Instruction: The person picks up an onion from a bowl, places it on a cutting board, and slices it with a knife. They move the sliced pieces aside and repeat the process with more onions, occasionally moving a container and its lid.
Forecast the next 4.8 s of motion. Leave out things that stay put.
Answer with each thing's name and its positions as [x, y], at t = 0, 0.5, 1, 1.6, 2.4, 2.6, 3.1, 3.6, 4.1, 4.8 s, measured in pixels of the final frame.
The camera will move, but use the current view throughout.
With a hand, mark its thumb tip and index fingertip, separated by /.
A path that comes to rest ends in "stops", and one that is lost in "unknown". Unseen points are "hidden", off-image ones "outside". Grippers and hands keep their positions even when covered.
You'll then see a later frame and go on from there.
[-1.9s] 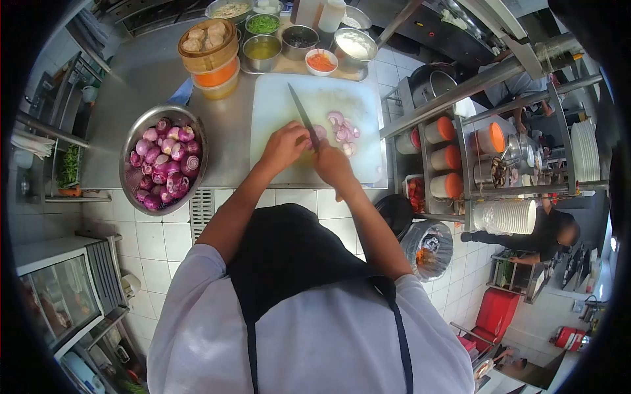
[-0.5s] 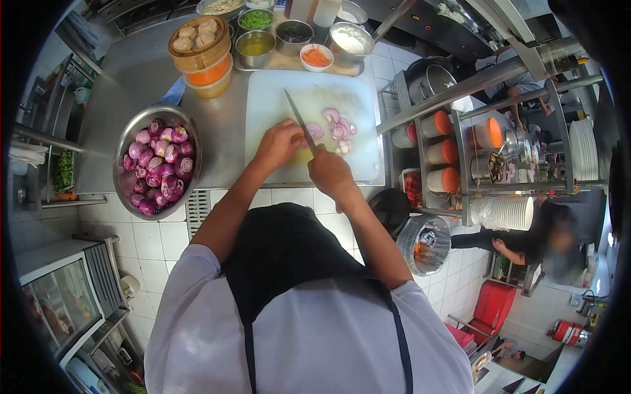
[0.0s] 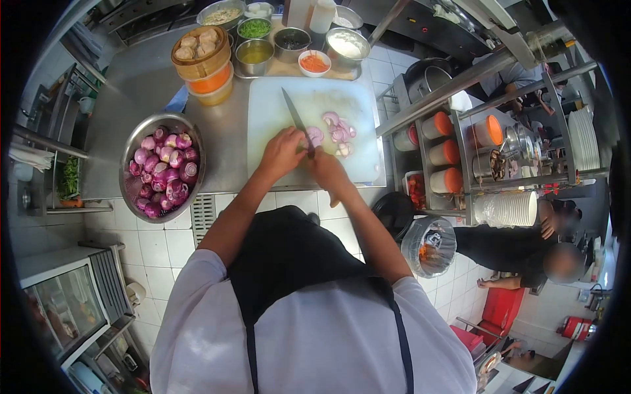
yellow-handled kitchen knife: [301, 128] [310, 125] [343, 130] [320, 134] [295, 134] [296, 139] [288, 149] [281, 138] [289, 144] [326, 156]
peeled red onion: hidden hidden hidden [174, 144] [269, 142] [274, 136] [274, 137] [277, 136] [271, 139] [297, 126]
left hand: [304, 149]/[303, 140] [297, 146]/[300, 135] [308, 150]/[316, 130] [187, 155]/[182, 151] [272, 150]/[274, 134] [276, 144]/[274, 127] [277, 133]/[273, 130] [278, 136]/[273, 131] [275, 146]/[270, 130] [298, 132]/[297, 123]
right hand: [314, 159]/[318, 155] [321, 163]/[329, 157] [344, 160]/[352, 157] [314, 160]/[313, 161] [303, 163]/[310, 162] [305, 171]/[314, 167] [304, 185]/[314, 182] [289, 168]/[296, 165] [301, 174]/[307, 170] [332, 195]/[340, 194]

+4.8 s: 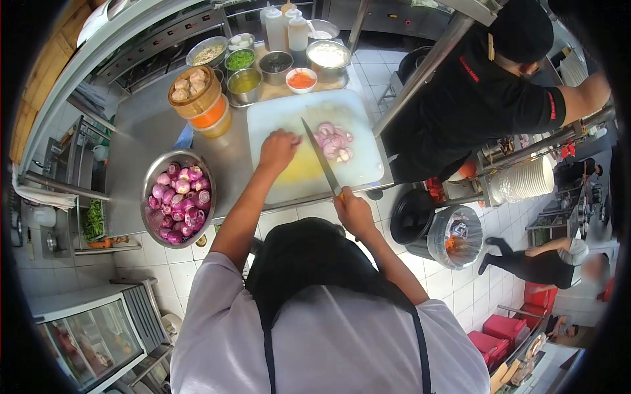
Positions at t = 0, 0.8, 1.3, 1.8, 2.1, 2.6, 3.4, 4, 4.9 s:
yellow-handled kitchen knife: [324, 164] [337, 156] [323, 164] [321, 164] [313, 154] [314, 153] [309, 147] [313, 152] [316, 157]
peeled red onion: [294, 142] [301, 142] [310, 156] [312, 167] stops
left hand: [296, 147]/[293, 139] [301, 148]/[303, 140] [308, 161]/[308, 155] [311, 170]/[314, 164] [310, 169]/[312, 162] [310, 169]/[311, 165] stops
right hand: [336, 200]/[345, 197] [349, 181]/[356, 181] [334, 193]/[342, 192] [334, 196]/[340, 193] [324, 184]/[331, 183] [326, 180]/[331, 178] [321, 179]/[328, 176] [324, 182]/[329, 180] [330, 184]/[335, 178]

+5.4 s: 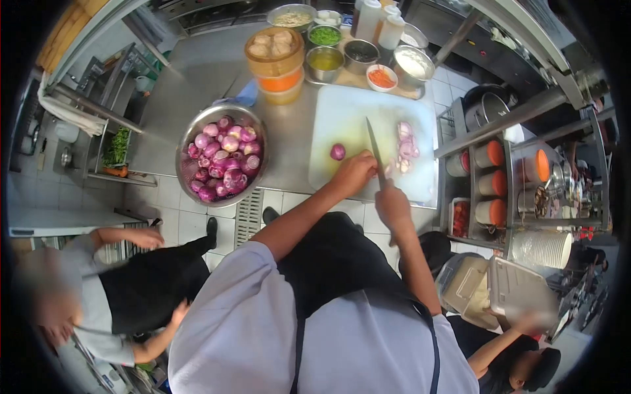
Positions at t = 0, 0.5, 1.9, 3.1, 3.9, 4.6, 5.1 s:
yellow-handled kitchen knife: [378, 160] [378, 161] [388, 143] [446, 251] [434, 342] [451, 381] [480, 355]
left hand: [374, 172]/[376, 169] [374, 171]/[375, 170] [374, 176]/[377, 168] [434, 220]/[439, 220] [455, 351]/[452, 347] [467, 390]/[469, 382] [507, 336]/[505, 325]
right hand: [381, 193]/[387, 184] [383, 193]/[389, 189] [392, 180]/[400, 178] [442, 294]/[449, 286] [432, 376]/[445, 375] outside [467, 366]/[466, 363]

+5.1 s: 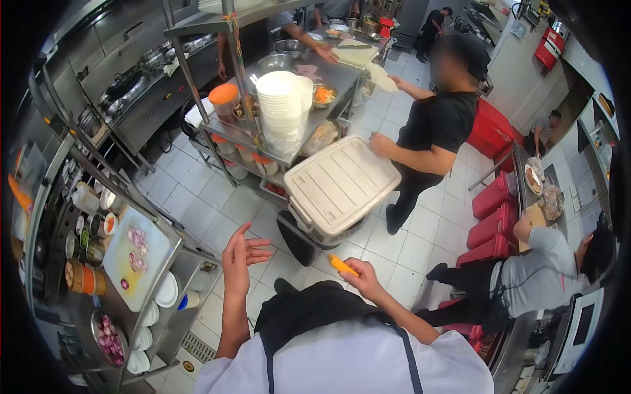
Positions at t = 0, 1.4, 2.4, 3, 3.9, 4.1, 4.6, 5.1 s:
yellow-handled kitchen knife: [320, 256] [342, 82] [313, 58] hidden hidden hidden hidden hidden
left hand: [239, 234]/[250, 224] [262, 215]/[258, 216] [258, 275]/[251, 278] [242, 356]/[241, 357] [177, 362]/[180, 359] [147, 363]/[148, 360] [147, 385]/[148, 383] [106, 356]/[102, 353]
right hand: [340, 275]/[341, 271] [349, 95]/[355, 98] [356, 84]/[356, 81] [263, 237]/[257, 235] [307, 299]/[308, 297] [312, 300]/[315, 299] [236, 280]/[240, 279] [254, 300]/[255, 298]

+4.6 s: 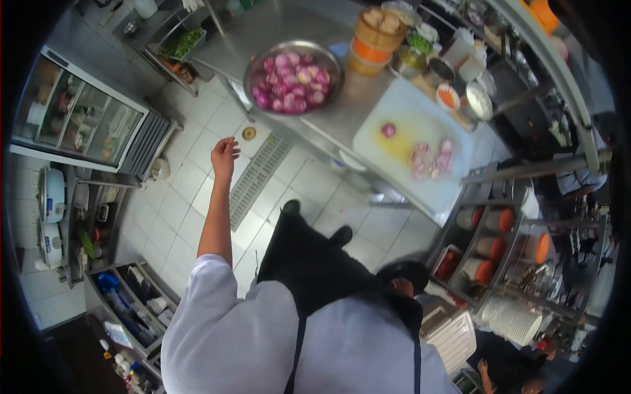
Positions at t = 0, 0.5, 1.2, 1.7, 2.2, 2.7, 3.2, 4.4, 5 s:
yellow-handled kitchen knife: hidden [271, 49] [277, 31] [442, 143] [429, 177] [407, 161] [424, 154] [418, 148] [422, 142]
peeled red onion: [388, 130] [388, 130] [388, 130] [388, 130] [389, 141] [395, 143] [405, 147] [409, 154] [413, 153]
left hand: [230, 140]/[234, 138] [254, 58]/[257, 51] [237, 88]/[236, 80] [383, 198]/[390, 188] [397, 141]/[399, 140] [399, 145]/[401, 143] [410, 147]/[409, 146] stops
right hand: [394, 281]/[393, 282] [366, 286]/[368, 286] [356, 203]/[362, 196] [412, 195]/[419, 194] [409, 223]/[416, 219] [398, 194]/[406, 197] [411, 182]/[417, 186] [409, 175]/[413, 179] [413, 165]/[415, 171]

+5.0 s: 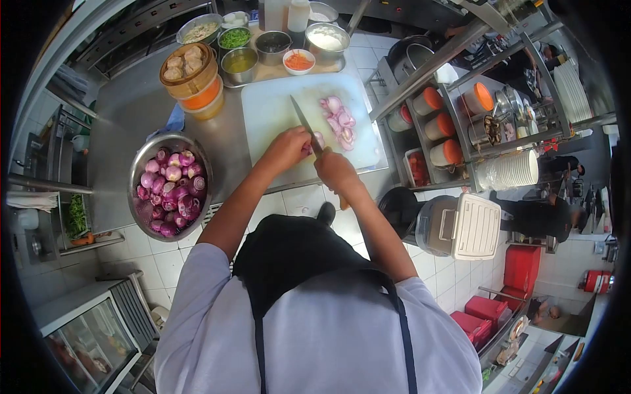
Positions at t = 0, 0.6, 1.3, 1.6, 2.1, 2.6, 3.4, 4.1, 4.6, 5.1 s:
yellow-handled kitchen knife: [310, 133] [321, 122] [310, 128] [315, 134] [314, 130] [308, 126] [307, 124] [306, 125] [311, 132] [308, 124]
right hand: [319, 160]/[326, 161] [331, 152]/[337, 149] [321, 159]/[326, 158] [331, 163]/[334, 161] [327, 158]/[330, 153] [321, 159]/[326, 154] [316, 156]/[322, 152] [315, 156]/[321, 154] [322, 159]/[327, 157] [316, 146]/[324, 145]

